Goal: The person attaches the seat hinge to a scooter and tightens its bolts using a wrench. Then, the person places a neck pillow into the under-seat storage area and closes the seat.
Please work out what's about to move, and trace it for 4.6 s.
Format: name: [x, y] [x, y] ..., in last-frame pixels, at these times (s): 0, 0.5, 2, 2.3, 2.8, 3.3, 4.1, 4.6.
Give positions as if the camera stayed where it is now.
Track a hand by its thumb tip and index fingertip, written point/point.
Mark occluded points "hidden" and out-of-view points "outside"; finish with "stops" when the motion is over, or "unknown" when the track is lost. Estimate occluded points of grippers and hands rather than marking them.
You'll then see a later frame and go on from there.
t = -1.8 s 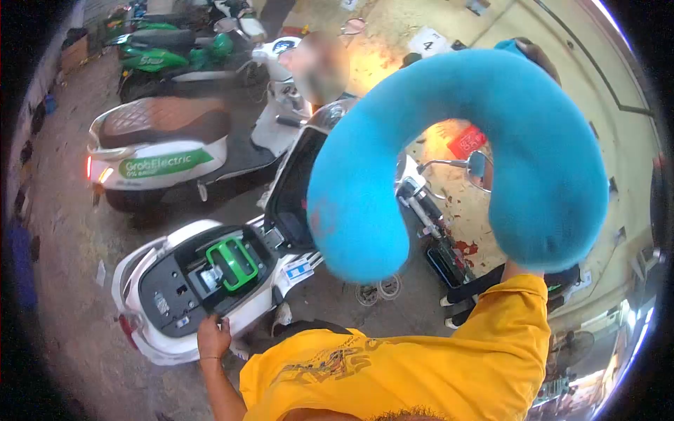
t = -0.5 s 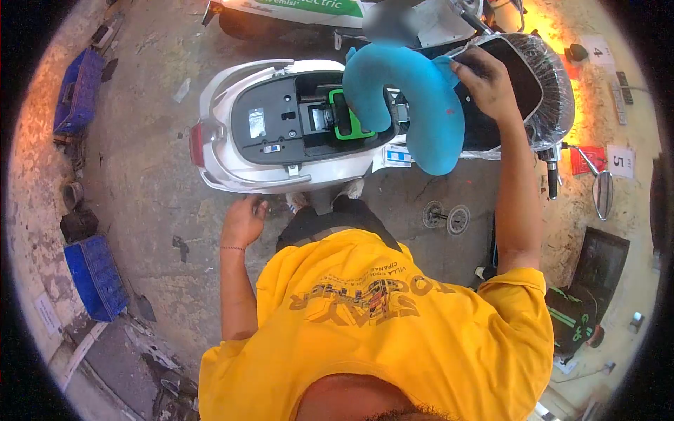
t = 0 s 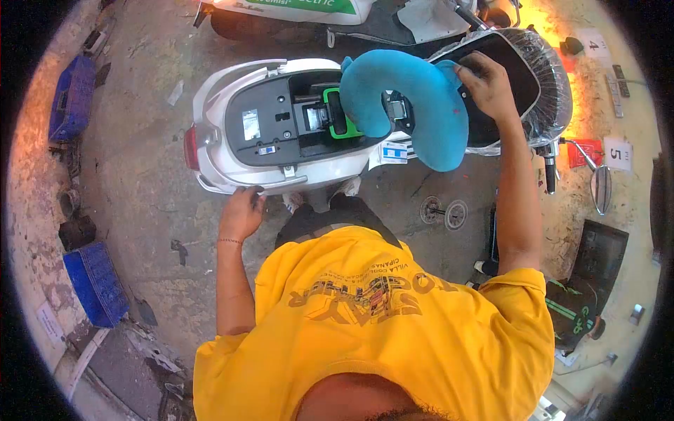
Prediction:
blue neck pillow: [409, 89] [374, 75] [352, 102] [336, 110] [334, 107] [337, 102] [344, 94] [340, 96]
left hand: [262, 195]/[258, 189] [260, 203]/[255, 198] [317, 136]/[314, 136] [314, 150]/[307, 151] [325, 150]/[312, 152] [324, 141]/[306, 140] [317, 82]/[308, 78] [332, 51]/[323, 44]
right hand: [458, 66]/[460, 65] [389, 78]/[402, 74] [387, 60]/[381, 52] [341, 61]/[335, 57] [338, 60]/[338, 48] [373, 139]/[377, 121] [389, 85]/[392, 79] [347, 57]/[352, 50]

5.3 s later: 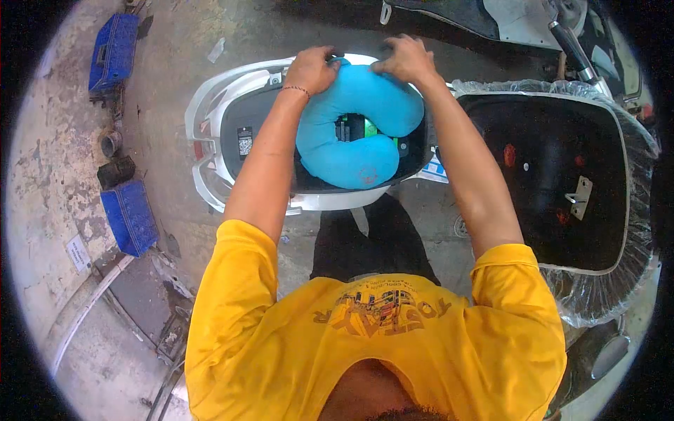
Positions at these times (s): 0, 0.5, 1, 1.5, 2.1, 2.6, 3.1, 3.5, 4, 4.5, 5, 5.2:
blue neck pillow: [353, 122] [357, 134] [370, 139] [376, 160] [337, 220] [368, 169] [384, 157] [370, 160] [151, 233] [196, 197] [264, 191] [308, 194]
plastic-wrapped black scooter seat: [553, 189] [553, 189] [553, 189] [553, 189] [553, 189] [558, 210] [567, 207] [562, 233] [497, 206] [484, 197] [487, 184] [461, 142]
left hand: [338, 60]/[337, 51] [322, 95]/[325, 90] [312, 114]/[306, 97] [333, 183]/[326, 167] [376, 160]/[373, 144] [426, 155]/[434, 136] [409, 142]/[405, 133] [420, 148]/[420, 134] [279, 129]/[301, 119] [298, 150]/[296, 139] [293, 144]/[282, 136] [303, 148]/[293, 137]
right hand: [378, 66]/[389, 39] [389, 101]/[392, 91] [412, 123]/[426, 103] [385, 179]/[407, 159] [611, 340]/[623, 343] [611, 306]/[631, 305] [609, 301]/[632, 310] [576, 334]/[613, 357] [356, 326]/[375, 412] [335, 307]/[322, 377] [346, 318]/[356, 384] [332, 340]/[364, 393]

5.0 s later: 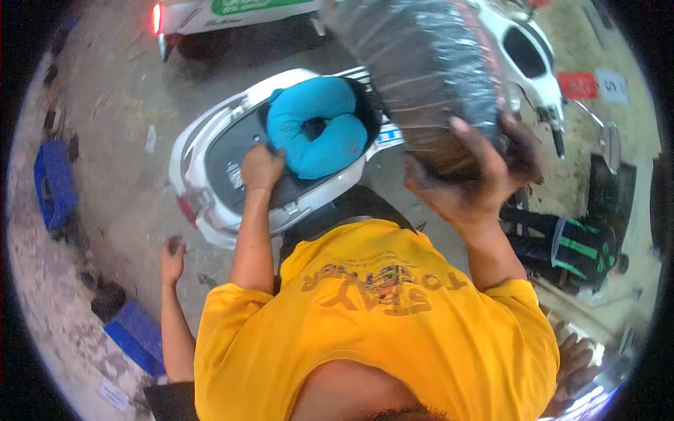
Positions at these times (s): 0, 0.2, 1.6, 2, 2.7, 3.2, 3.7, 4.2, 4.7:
blue neck pillow: [314, 126] [341, 121] [278, 169] [291, 169] [263, 222] [273, 162] [294, 137] [275, 148] [290, 149]
plastic-wrapped black scooter seat: [432, 79] [402, 67] [445, 63] [447, 63] [403, 72] [414, 65] [403, 79] [353, 106] [319, 131]
left hand: [282, 148]/[268, 149] [289, 149]/[276, 148] [274, 161]/[269, 162] [279, 166]/[271, 168] [247, 191]/[244, 193] [286, 164]/[280, 164] [318, 142]/[312, 133] [303, 184]/[299, 174] [319, 207]/[317, 196]
right hand: [420, 158]/[459, 122] [426, 165]/[466, 121] [487, 95]/[531, 79] [476, 124]/[524, 92] [401, 160]/[370, 117] [410, 146]/[387, 114] [376, 177]/[342, 147] [260, 210]/[266, 174] [237, 218]/[221, 195]

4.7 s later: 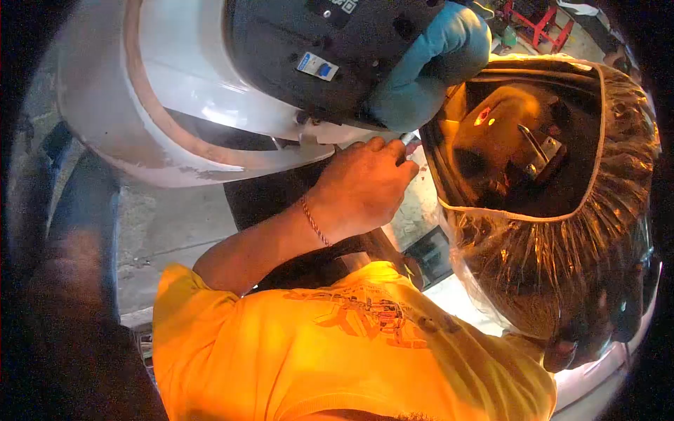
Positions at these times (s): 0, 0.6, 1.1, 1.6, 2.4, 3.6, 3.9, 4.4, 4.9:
blue neck pillow: [427, 65] [427, 65] [423, 38] [415, 48] hidden [432, 65] stops
plastic-wrapped black scooter seat: [542, 184] [552, 191] [544, 181] [544, 198] [575, 163] [508, 169] [522, 183] stops
left hand: [399, 188]/[407, 171] [469, 137]/[461, 130] [451, 69]/[444, 68] [451, 66]/[446, 63] [562, 307]/[552, 250] [451, 162]/[448, 146] [434, 180]/[434, 167] [355, 205]/[331, 191] [256, 225]/[244, 224]
right hand: [577, 313]/[611, 282] [563, 325]/[603, 322] [570, 304]/[606, 317] [563, 330]/[587, 329] [551, 357]/[582, 340] [552, 251]/[554, 251] [485, 147]/[488, 134] [457, 127]/[442, 118] [446, 159]/[430, 144]

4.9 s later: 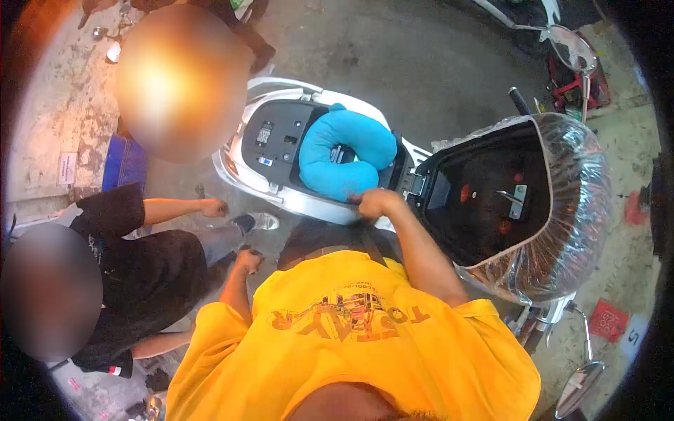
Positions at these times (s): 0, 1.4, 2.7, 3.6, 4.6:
left hand: [262, 255]/[260, 257] [252, 258]/[251, 260] [232, 172]/[234, 165] [244, 166]/[244, 155] [232, 166]/[213, 168]
right hand: [364, 204]/[353, 200] [399, 192]/[400, 194] [384, 225]/[387, 227] [394, 236]/[405, 229] [408, 232]/[410, 228]

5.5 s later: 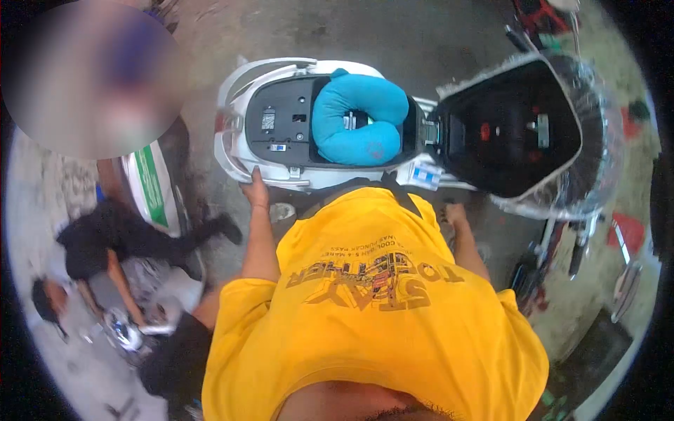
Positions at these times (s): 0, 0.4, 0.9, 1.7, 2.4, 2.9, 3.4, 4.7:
left hand: [256, 164]/[247, 166] [213, 145]/[197, 152] [342, 120]/[344, 106] [350, 126]/[351, 117] [402, 93]/[408, 88] [410, 99]/[411, 93] [336, 112]/[334, 109] [350, 142]/[352, 138]
right hand: [444, 205]/[443, 203] [425, 243]/[423, 238] [406, 264]/[408, 257] [426, 233]/[428, 231] [421, 152]/[423, 147] [420, 147]/[424, 143] [417, 151]/[419, 148] [383, 157]/[398, 136]

